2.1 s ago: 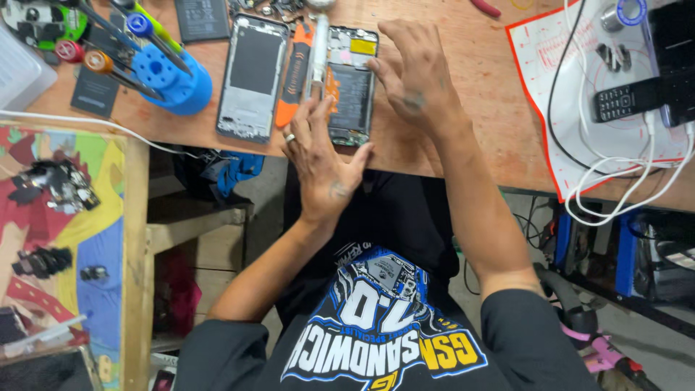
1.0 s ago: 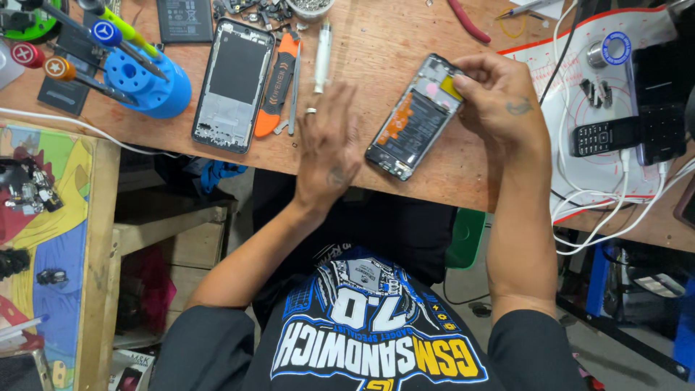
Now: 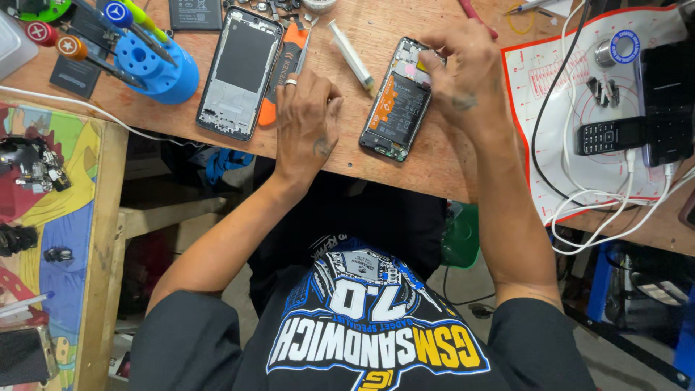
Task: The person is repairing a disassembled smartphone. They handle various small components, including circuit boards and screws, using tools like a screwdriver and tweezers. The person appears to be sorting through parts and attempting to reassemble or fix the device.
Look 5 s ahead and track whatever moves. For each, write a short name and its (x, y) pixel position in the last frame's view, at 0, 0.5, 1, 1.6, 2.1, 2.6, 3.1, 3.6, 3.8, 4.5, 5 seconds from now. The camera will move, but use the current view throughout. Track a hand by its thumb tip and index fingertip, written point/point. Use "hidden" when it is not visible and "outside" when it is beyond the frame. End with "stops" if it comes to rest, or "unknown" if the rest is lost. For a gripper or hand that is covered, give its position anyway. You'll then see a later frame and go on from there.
opened smartphone with exposed battery: (401, 100) (419, 100) (419, 100) (419, 100) (419, 100) (419, 100) (413, 88) (393, 85) stops
white flux syringe: (352, 56) (410, 21) hidden hidden hidden (547, 5) stops
small black speaker module: (376, 142) (391, 137) stops
left hand: (340, 96)/(334, 95) (349, 94)/(334, 102) (414, 129)/(415, 114) (519, 264)/(539, 248) (509, 243)/(519, 227) (321, 105)/(312, 82) (307, 90)/(294, 77) (240, 94)/(231, 90) (174, 102)/(129, 102) (177, 89)/(111, 78) (174, 94)/(161, 95)

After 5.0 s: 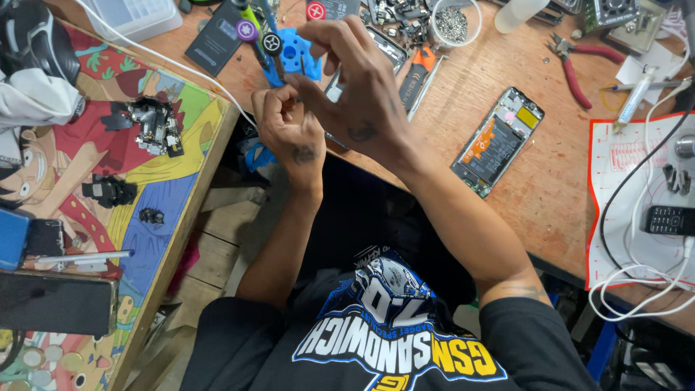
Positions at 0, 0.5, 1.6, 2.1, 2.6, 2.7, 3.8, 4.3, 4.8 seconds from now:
opened smartphone with exposed battery: (497, 141) (497, 141) (523, 144) (511, 143) (518, 132) (518, 132) (518, 132) (509, 140) (505, 140)
blue rotating screwdriver holder: (291, 61) (285, 68) (307, 67) stops
red-capped screwdriver: (316, 13) (320, 19) (589, 133) (563, 128) (366, 27) (361, 28) (339, 41) stops
metal tweezers: (426, 87) (426, 87) (426, 87) (426, 87) (426, 87) (426, 87) (431, 127) (623, 126) (565, 197)
left hand: (310, 94)/(300, 92) (319, 87)/(308, 98) (493, 191)/(491, 141) (484, 188)/(487, 153) (473, 200)/(466, 161) (473, 199)/(466, 159) (496, 183)/(487, 163) (490, 184)/(495, 151) (489, 184)/(499, 161)
right hand: (301, 78)/(315, 47) (309, 37)/(330, 22) (558, 135)/(619, 112) (532, 131)/(598, 96) (347, 42)/(363, 18) (343, 44)/(358, 19) (455, 116)/(453, 105) (590, 143)/(607, 129) (540, 189)/(549, 190)

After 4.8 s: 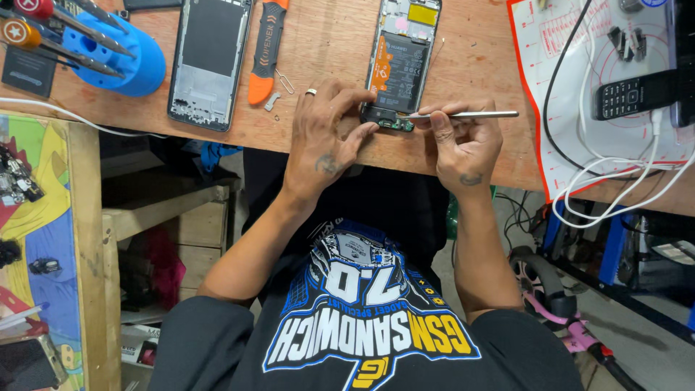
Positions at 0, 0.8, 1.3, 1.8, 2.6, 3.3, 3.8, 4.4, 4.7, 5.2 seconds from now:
opened smartphone with exposed battery: (401, 61) (403, 66) (410, 70) (409, 71) (411, 71) (407, 66) (408, 66) (389, 73) stops
metal tweezers: (465, 115) (458, 124) (458, 158) (443, 166) (442, 150) (436, 141) (433, 139) (453, 126) (432, 94) (482, 66)
small black speaker module: (378, 114) (378, 114) (378, 114) (378, 114) (378, 114) (378, 114) (392, 118) (385, 92) (383, 100) (443, 83)
left hand: (374, 127)/(373, 96) (386, 127)/(376, 100) (384, 135)/(384, 106) (396, 136)/(393, 109) (400, 135)/(399, 107) (403, 135)/(399, 109) (402, 132)/(400, 111) (374, 99)/(381, 78) (371, 99)/(377, 92) (367, 96)/(372, 85)
right hand: (436, 114)/(448, 112) (437, 123)/(449, 121) (445, 153)/(460, 152) (438, 169)/(453, 173) (451, 162)/(452, 149) (448, 157)/(450, 143) (442, 148)/(447, 141) (457, 136)/(460, 129) (417, 104)/(422, 99) (470, 75)/(471, 88)

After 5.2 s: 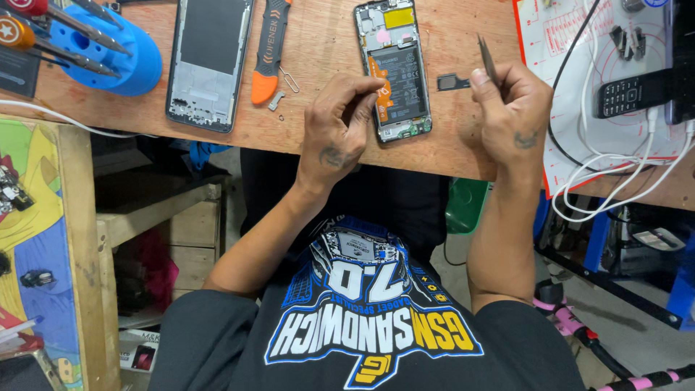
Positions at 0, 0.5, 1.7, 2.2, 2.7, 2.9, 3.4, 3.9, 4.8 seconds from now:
metal tweezers: (489, 63) (488, 51) (454, 96) (451, 99) (428, 119) (423, 125) (414, 118) (398, 136) (415, 129)
small black speaker module: (452, 81) (463, 77) stops
left hand: (374, 95)/(380, 84) (406, 141)/(387, 90) (525, 381)/(529, 354) (538, 390)/(567, 379) (393, 133)/(384, 89) (391, 135)/(383, 94) (392, 133)/(382, 98) (394, 132)/(382, 114) (392, 132)/(382, 124)
right hand: (476, 73)/(476, 85) (481, 59)/(487, 62) (440, 107)/(447, 104) (435, 111)/(443, 106) (421, 114)/(437, 103) (416, 115)/(435, 104) (416, 119)/(427, 105) (411, 120)/(417, 112) (420, 109)/(427, 99)

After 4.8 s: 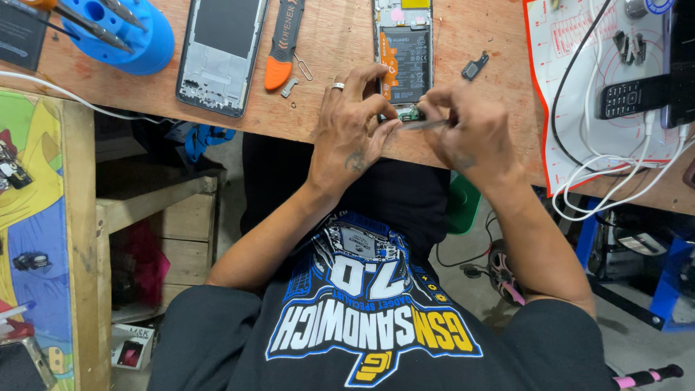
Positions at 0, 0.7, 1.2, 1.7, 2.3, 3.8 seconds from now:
metal tweezers: (421, 125) (424, 117) (400, 136) (405, 142) (460, 111) (479, 63)
left hand: (399, 126)/(389, 118) (399, 126)/(390, 118) (401, 125)/(390, 120) (402, 129)/(392, 122) (402, 129)/(396, 112) (426, 110)/(415, 91)
right hand: (427, 105)/(435, 95) (418, 107)/(436, 95) (413, 120)/(420, 109) (418, 120)/(419, 109) (432, 104)/(448, 86) (485, 82)/(490, 60)

